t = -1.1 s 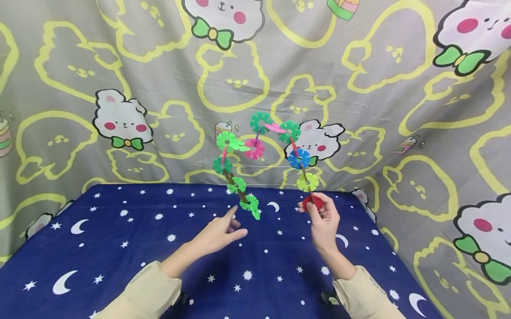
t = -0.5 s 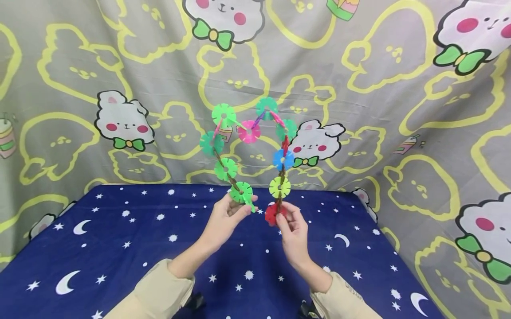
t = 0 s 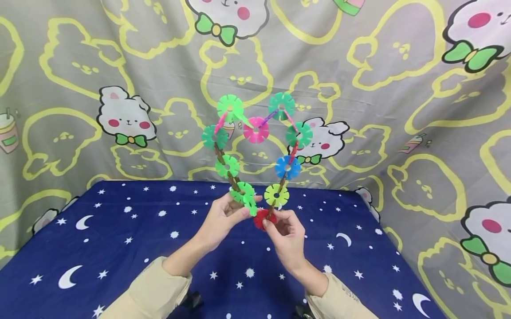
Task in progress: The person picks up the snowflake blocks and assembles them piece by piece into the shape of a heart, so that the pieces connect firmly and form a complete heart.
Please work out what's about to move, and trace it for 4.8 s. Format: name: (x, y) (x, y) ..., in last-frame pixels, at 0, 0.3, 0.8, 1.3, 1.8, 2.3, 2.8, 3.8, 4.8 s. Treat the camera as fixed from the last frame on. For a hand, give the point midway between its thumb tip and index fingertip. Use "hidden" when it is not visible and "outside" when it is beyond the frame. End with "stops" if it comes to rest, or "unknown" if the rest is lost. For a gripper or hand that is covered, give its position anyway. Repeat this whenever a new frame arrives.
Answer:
colorful snowflake block heart: (257, 159) (260, 160) (253, 159) (264, 159) (277, 162) (286, 163) (281, 163) (270, 164) (267, 189)
right hand: (266, 219) (268, 218) (271, 213) (269, 213) (280, 203) (285, 204) (283, 204) (280, 201) (276, 210)

